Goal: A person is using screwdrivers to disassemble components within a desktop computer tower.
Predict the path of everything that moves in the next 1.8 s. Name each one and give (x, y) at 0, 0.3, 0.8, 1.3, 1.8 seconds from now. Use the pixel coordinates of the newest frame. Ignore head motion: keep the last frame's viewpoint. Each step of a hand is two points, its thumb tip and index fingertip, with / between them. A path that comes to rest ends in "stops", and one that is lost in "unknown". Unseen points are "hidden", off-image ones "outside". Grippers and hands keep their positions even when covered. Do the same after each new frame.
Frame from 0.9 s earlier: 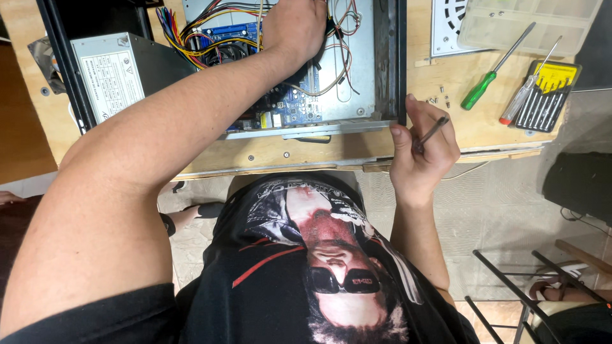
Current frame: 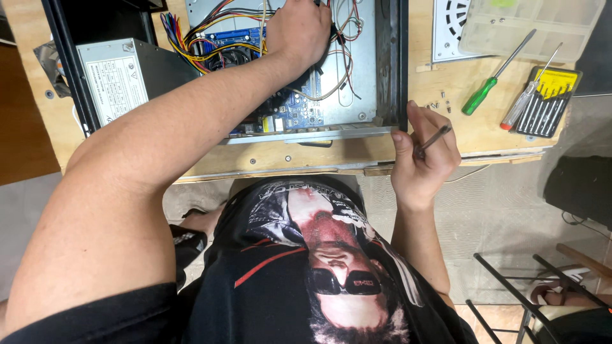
left hand: (321, 4)/(317, 14) (321, 2)/(316, 13) outside/(317, 13) outside outside/(313, 4)

